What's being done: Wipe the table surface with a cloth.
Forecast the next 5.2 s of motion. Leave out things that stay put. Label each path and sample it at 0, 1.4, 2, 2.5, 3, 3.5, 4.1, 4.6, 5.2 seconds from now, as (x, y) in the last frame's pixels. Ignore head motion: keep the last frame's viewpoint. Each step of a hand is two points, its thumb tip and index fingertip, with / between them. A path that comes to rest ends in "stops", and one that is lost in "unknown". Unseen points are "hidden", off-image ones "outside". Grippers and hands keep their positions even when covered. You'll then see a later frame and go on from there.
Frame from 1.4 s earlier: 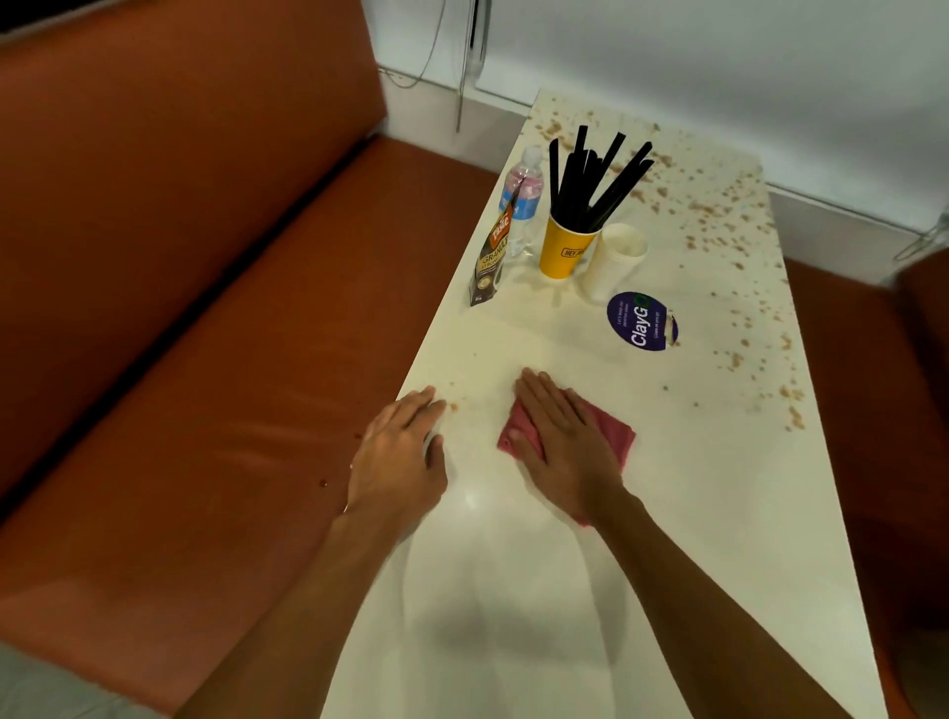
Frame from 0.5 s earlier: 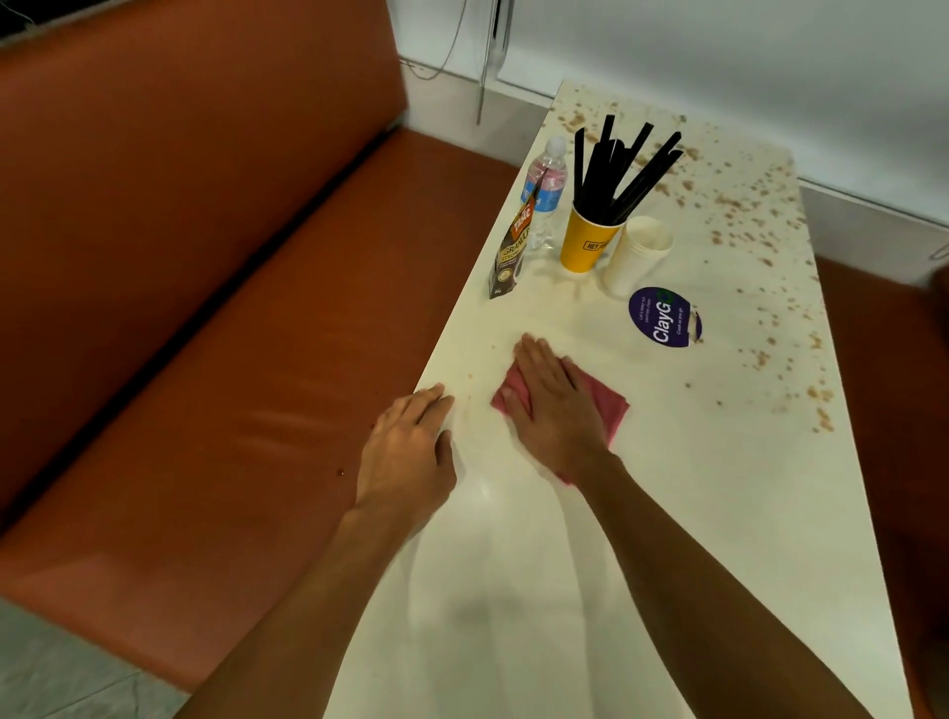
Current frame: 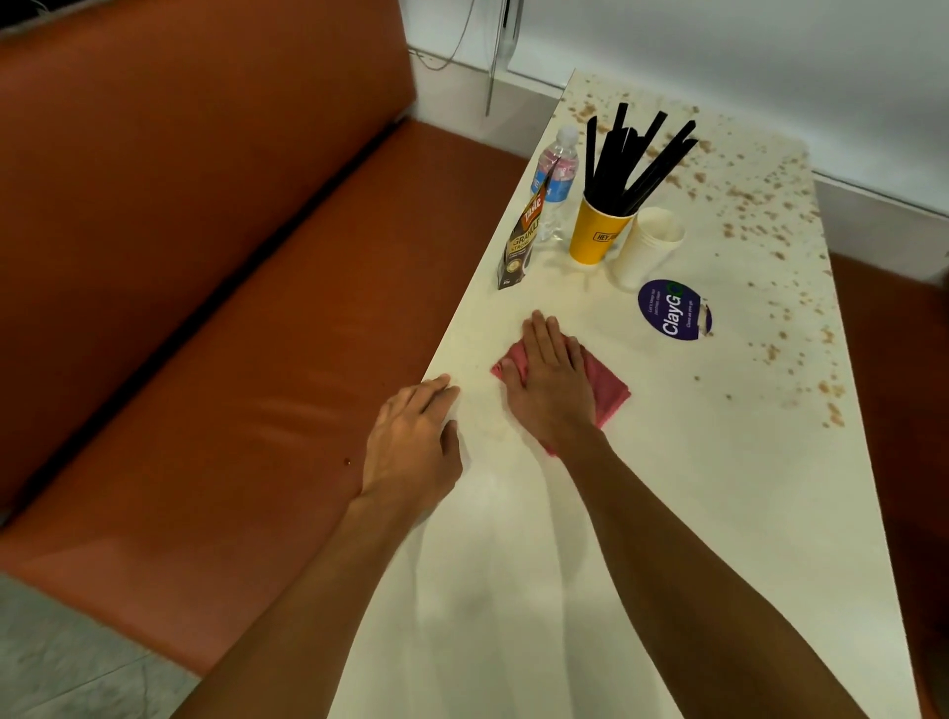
pink cleaning cloth: (560, 385) (494, 475) (477, 422) (506, 365) (500, 446) (557, 368) (589, 390) (549, 395) (680, 435)
left hand: (450, 424)/(451, 385) (533, 473)/(497, 433) (517, 422)/(492, 373) (549, 357)/(520, 317) (535, 436)/(503, 393) (605, 353)/(584, 316) (633, 390)/(624, 348) (597, 390)/(580, 345) (726, 433)/(710, 382)
right hand: (508, 356)/(532, 317) (627, 432)/(649, 403) (611, 434)/(646, 401) (613, 432)/(647, 397) (682, 457)/(694, 424) (705, 463)/(726, 427) (705, 460)/(724, 426) (707, 460)/(723, 425) (806, 469)/(801, 435)

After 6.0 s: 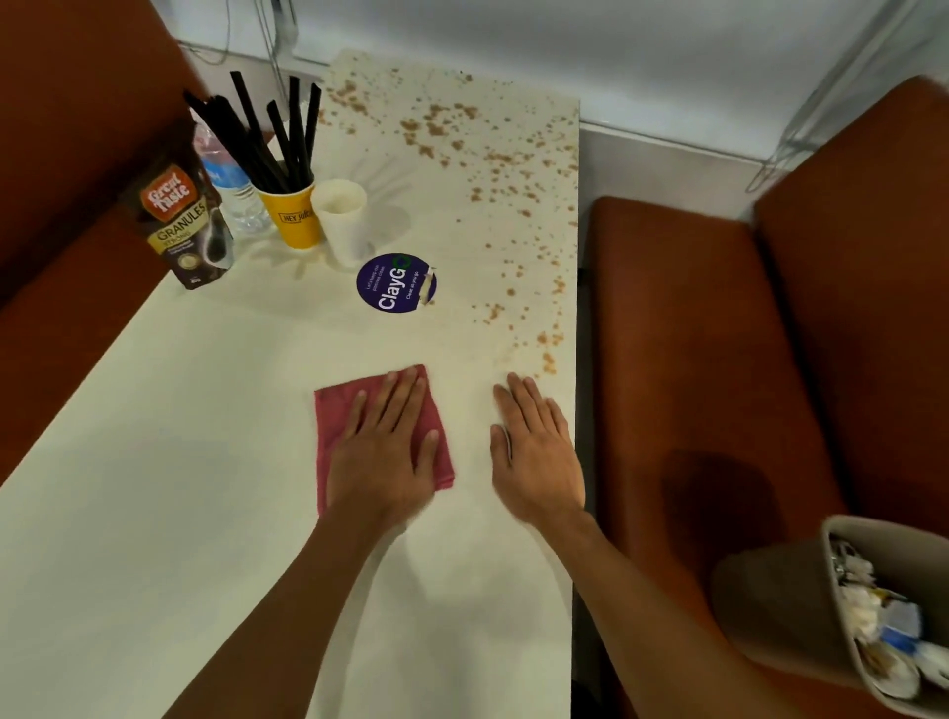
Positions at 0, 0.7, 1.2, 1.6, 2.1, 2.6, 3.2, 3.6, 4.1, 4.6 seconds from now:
pink cleaning cloth: (381, 440) (368, 410) (392, 436) (442, 394) (449, 397) (466, 406) (475, 435) (523, 431) (529, 416) (517, 424)
left hand: (426, 432)/(411, 379) (408, 390)/(391, 348) (427, 417)/(408, 376) (486, 378)/(466, 334) (491, 382)/(473, 340) (511, 388)/(490, 344) (396, 389)/(393, 360) (418, 366)/(417, 338) stops
right hand: (499, 422)/(503, 382) (501, 423)/(505, 381) (534, 422)/(536, 388) (529, 419)/(536, 385) (533, 421)/(537, 388) (546, 420)/(545, 387) (428, 396)/(480, 362) (482, 391)/(544, 361) (486, 384)/(537, 348) (469, 404)/(503, 351)

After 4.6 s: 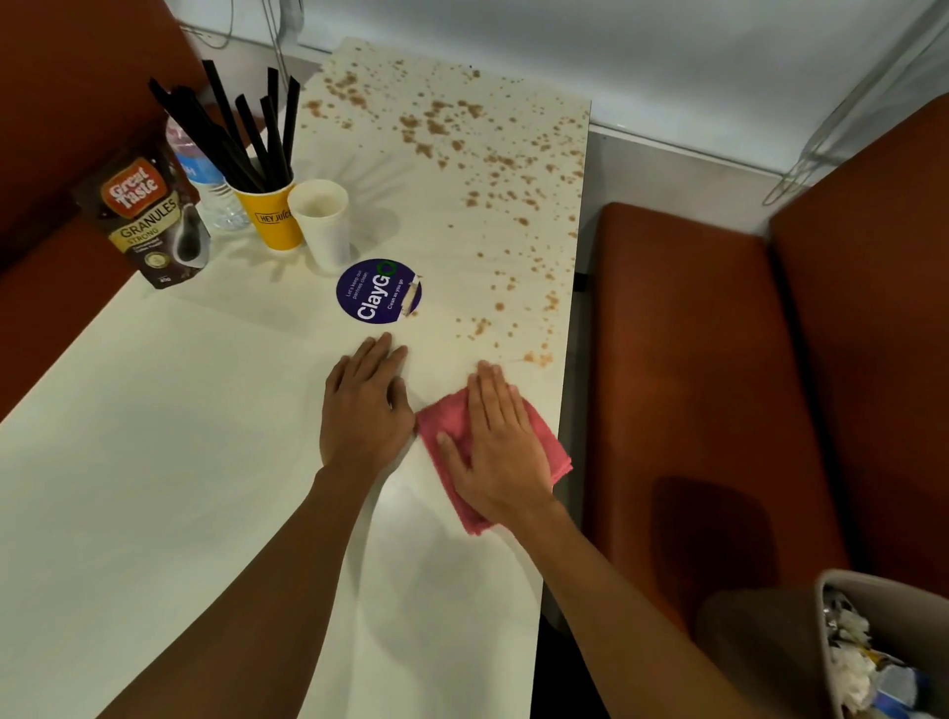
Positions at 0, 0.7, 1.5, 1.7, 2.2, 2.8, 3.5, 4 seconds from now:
pink cleaning cloth: (492, 452) (506, 427) (515, 419) (523, 402) (509, 402) (529, 416) (509, 394) (518, 397)
right hand: (442, 428)/(483, 372) (466, 403)/(504, 347) (476, 407)/(526, 365) (489, 374)/(538, 344) (466, 387)/(505, 342) (495, 405)/(539, 361) (462, 387)/(489, 337) (470, 401)/(488, 343)

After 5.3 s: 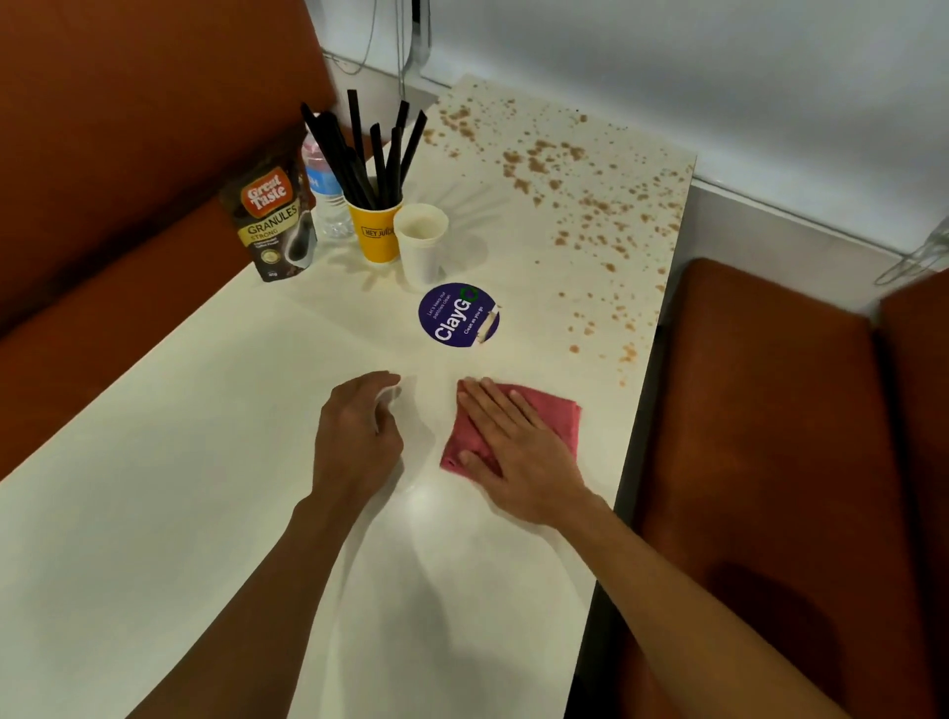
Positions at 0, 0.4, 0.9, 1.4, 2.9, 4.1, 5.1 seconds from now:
pink cleaning cloth: (513, 439) (464, 457) (399, 416) (536, 507) (604, 397) (598, 379) (568, 362)
left hand: (378, 411)/(392, 381) (332, 424)/(345, 394) (257, 422)/(266, 393) (405, 413)/(421, 384) (513, 381)/(513, 346) (502, 377)/(497, 340) (485, 374)/(483, 332)
right hand: (462, 450)/(469, 390) (414, 467)/(426, 406) (341, 413)/(366, 363) (486, 489)/(530, 433) (576, 381)/(624, 357) (564, 368)/(591, 332) (527, 358)/(539, 315)

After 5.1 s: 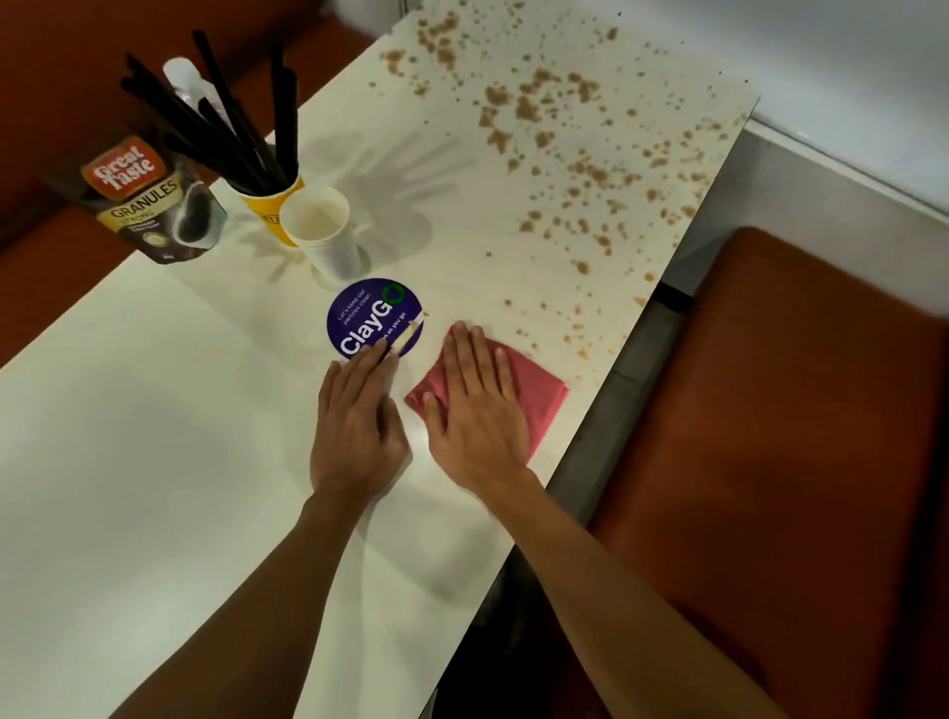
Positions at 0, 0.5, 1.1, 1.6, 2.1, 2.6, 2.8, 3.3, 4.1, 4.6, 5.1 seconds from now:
pink cleaning cloth: (486, 397) (464, 398) (350, 475) (314, 426) (309, 415) (306, 401) (313, 481) (509, 429) (543, 390) (529, 404) (536, 410)
left hand: (382, 404)/(388, 353) (356, 398)/(373, 360) (245, 410)/(266, 375) (185, 420)/(196, 379) (183, 407)/(192, 370) (166, 416)/(176, 382) (173, 429)/(187, 398) (397, 374)/(405, 340) (449, 329)/(444, 296) (448, 331)/(443, 298) (444, 336)/(442, 299)
right hand: (437, 390)/(463, 335) (410, 388)/(440, 335) (287, 474)/(313, 411) (246, 424)/(281, 365) (242, 414)/(275, 353) (237, 399)/(270, 341) (252, 511)/(255, 440) (468, 417)/(527, 372) (504, 382)/(564, 351) (493, 396)/(551, 357) (503, 399)/(572, 373)

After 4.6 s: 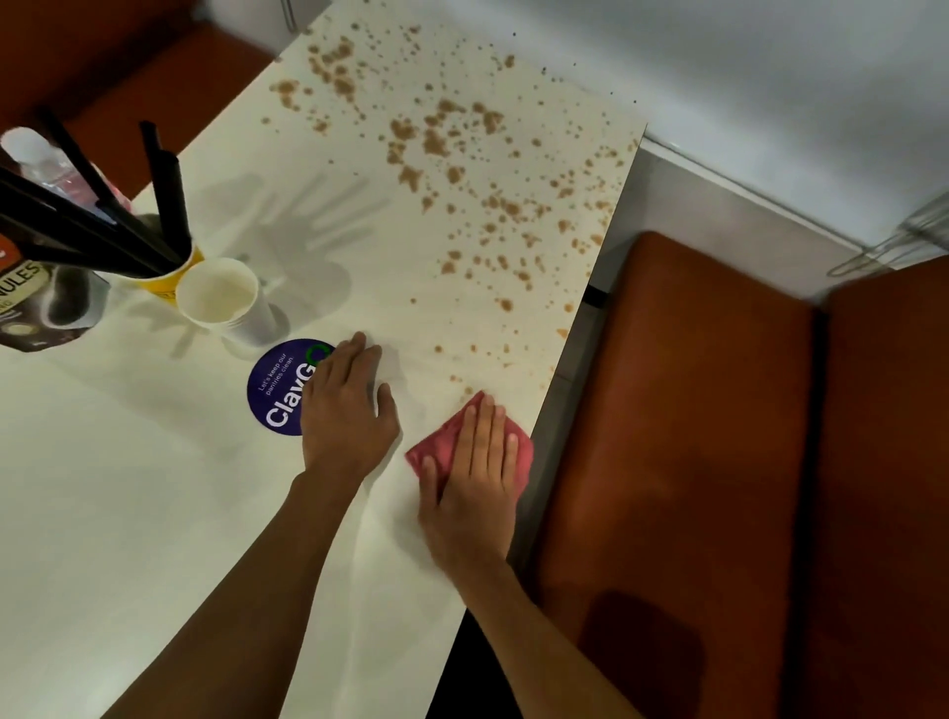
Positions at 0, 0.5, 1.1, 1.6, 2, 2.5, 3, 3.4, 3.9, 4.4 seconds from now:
pink cleaning cloth: (472, 455) (479, 460) (515, 403) (510, 393) (502, 400) (508, 397) (494, 413) (503, 403) (494, 411) (509, 382)
right hand: (435, 451)/(487, 406) (446, 454)/(509, 417) (487, 390)/(548, 361) (484, 384)/(542, 354) (471, 391)/(527, 358) (477, 371)/(537, 349) (452, 400)/(495, 357) (461, 390)/(504, 345) (461, 411)/(498, 359) (479, 377)/(522, 336)

